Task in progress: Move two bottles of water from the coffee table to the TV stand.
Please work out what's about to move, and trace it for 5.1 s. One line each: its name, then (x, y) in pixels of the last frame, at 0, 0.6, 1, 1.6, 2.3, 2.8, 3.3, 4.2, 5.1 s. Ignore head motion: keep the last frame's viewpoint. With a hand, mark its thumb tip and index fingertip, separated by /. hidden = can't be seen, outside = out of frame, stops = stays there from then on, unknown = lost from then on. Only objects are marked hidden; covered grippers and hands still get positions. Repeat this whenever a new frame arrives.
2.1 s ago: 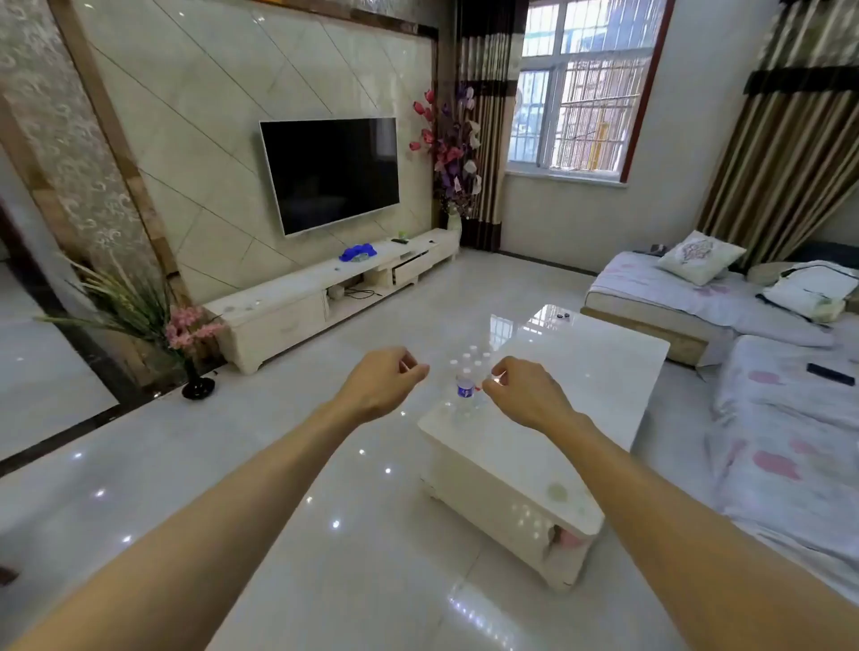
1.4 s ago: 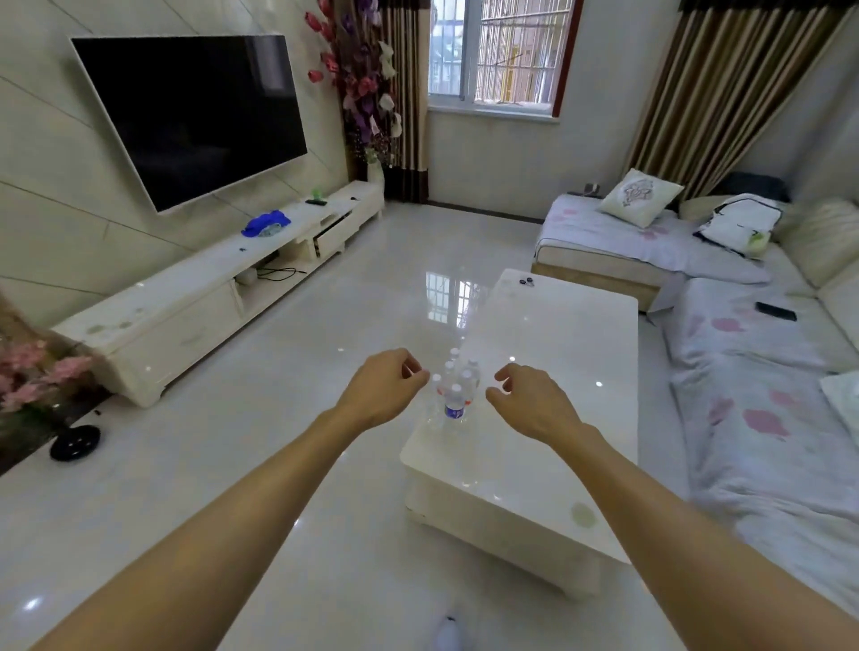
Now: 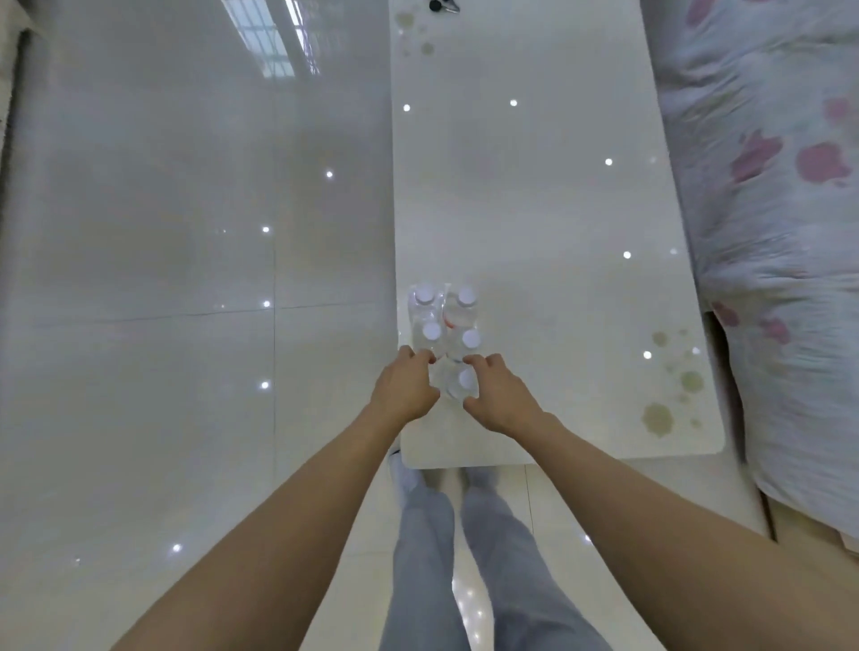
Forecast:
small clear water bottle: (435, 377) (430, 382) (362, 402) outside outside outside outside outside outside
blue-label water bottle: (462, 381) (458, 381) (400, 383) outside outside outside outside outside outside
left hand: (436, 386)/(432, 359) (426, 397)/(431, 381) (357, 422)/(354, 390) outside outside outside outside outside outside
right hand: (465, 397)/(468, 361) (465, 390)/(460, 377) (403, 395)/(388, 372) outside outside outside outside outside outside

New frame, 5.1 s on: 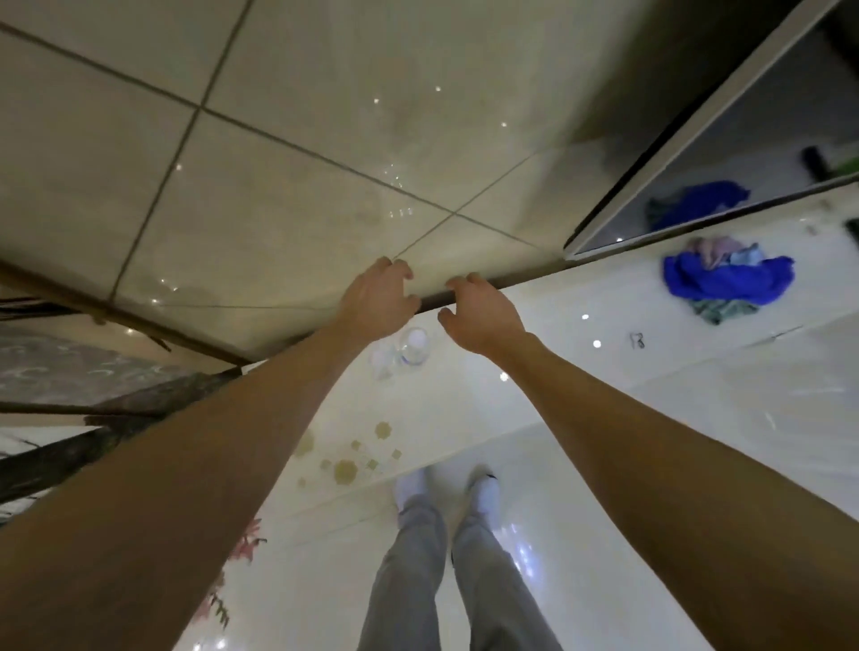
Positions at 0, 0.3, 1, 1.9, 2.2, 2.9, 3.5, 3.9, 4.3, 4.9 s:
left hand: (411, 298)/(408, 275) (577, 308)/(576, 282) outside unknown
right hand: (445, 308)/(451, 286) (594, 299)/(612, 277) outside unknown

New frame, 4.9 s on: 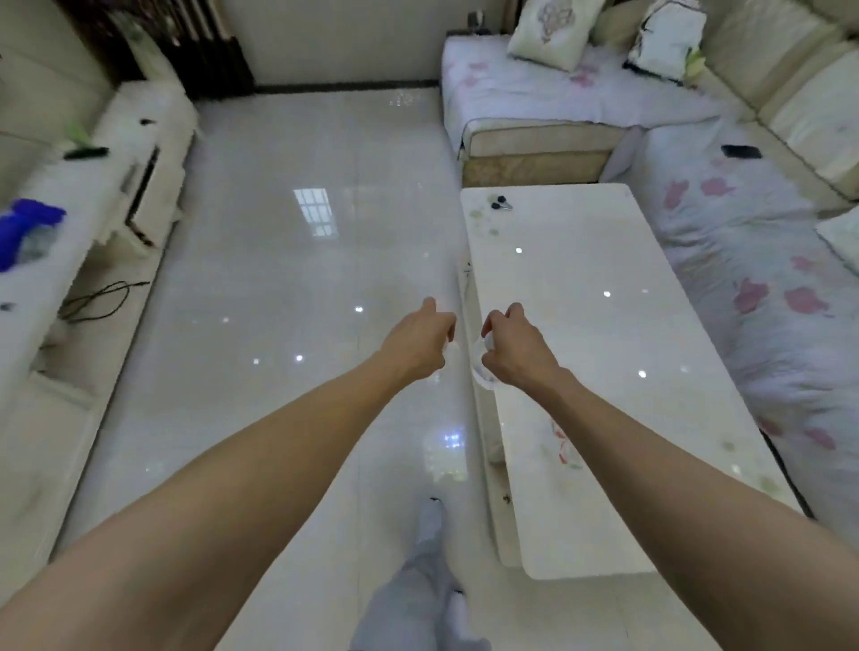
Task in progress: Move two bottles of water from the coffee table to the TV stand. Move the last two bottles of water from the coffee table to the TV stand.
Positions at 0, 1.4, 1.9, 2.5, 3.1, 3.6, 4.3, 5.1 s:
small clear water bottle: (444, 356) outside outside outside outside outside outside hidden
red-label water bottle: (486, 362) outside outside outside outside outside outside hidden
left hand: (436, 351)/(446, 335) outside outside outside outside outside outside outside
right hand: (493, 352)/(491, 334) outside outside outside outside outside outside outside

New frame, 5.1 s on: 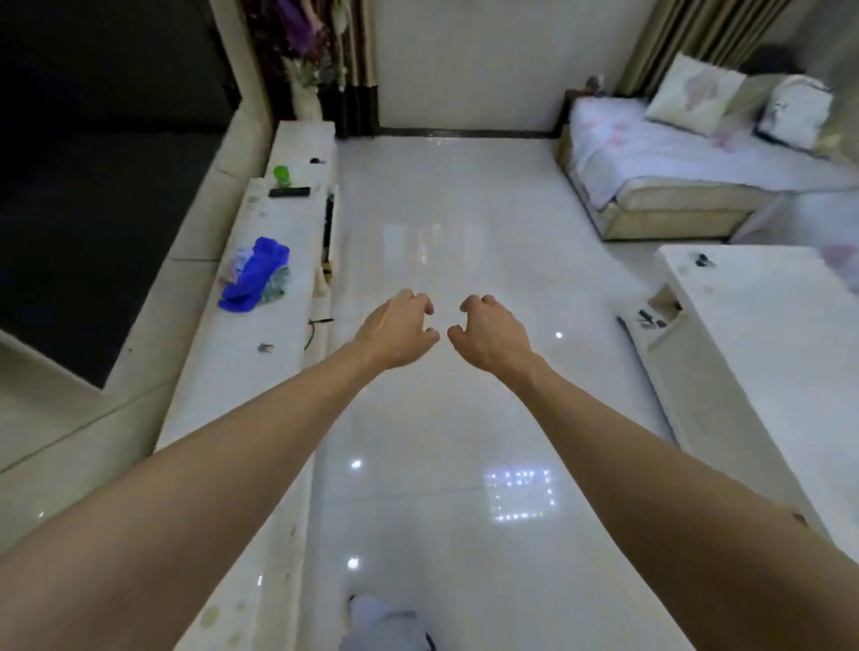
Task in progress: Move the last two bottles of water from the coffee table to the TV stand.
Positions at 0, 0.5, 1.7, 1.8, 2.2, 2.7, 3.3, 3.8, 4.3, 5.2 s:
red-label water bottle: hidden outside outside outside outside outside outside outside (835, 450) outside
red-label water bottle: hidden outside outside outside outside outside outside outside (847, 443) outside
left hand: (436, 327)/(429, 305) outside outside outside outside outside outside outside outside outside
right hand: (455, 325)/(467, 308) outside outside outside outside outside outside outside outside outside

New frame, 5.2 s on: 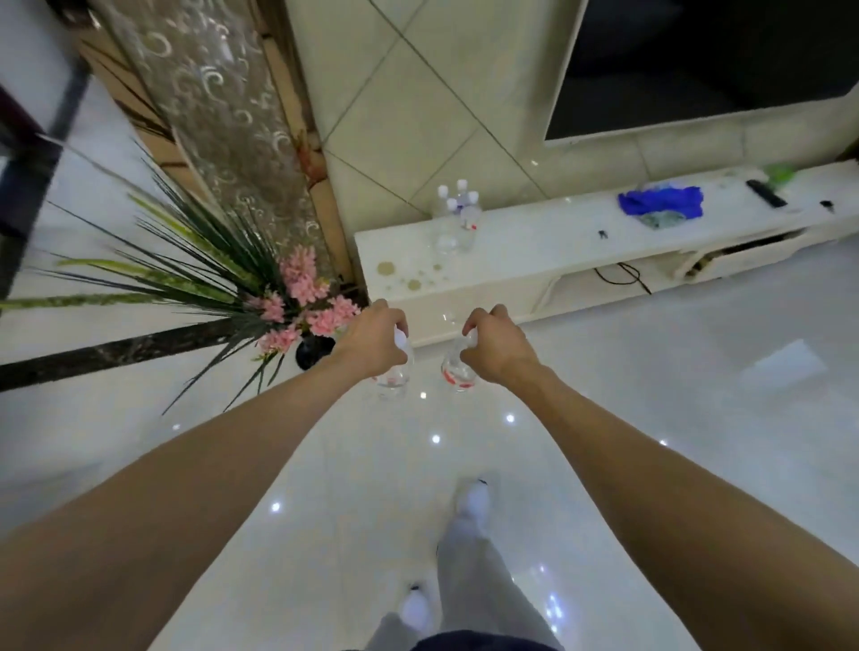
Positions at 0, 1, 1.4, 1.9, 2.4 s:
red-label water bottle: (395, 366) (447, 231) (450, 226) (458, 231) (458, 231)
red-label water bottle: (462, 364) (475, 228) stops
left hand: (400, 357)/(402, 336) (452, 214)/(446, 207) (456, 211)/(450, 208) (464, 218)/(457, 214) (462, 218)/(455, 212)
right hand: (469, 351)/(468, 330) (477, 209)/(479, 202) (478, 209)/(477, 204) stops

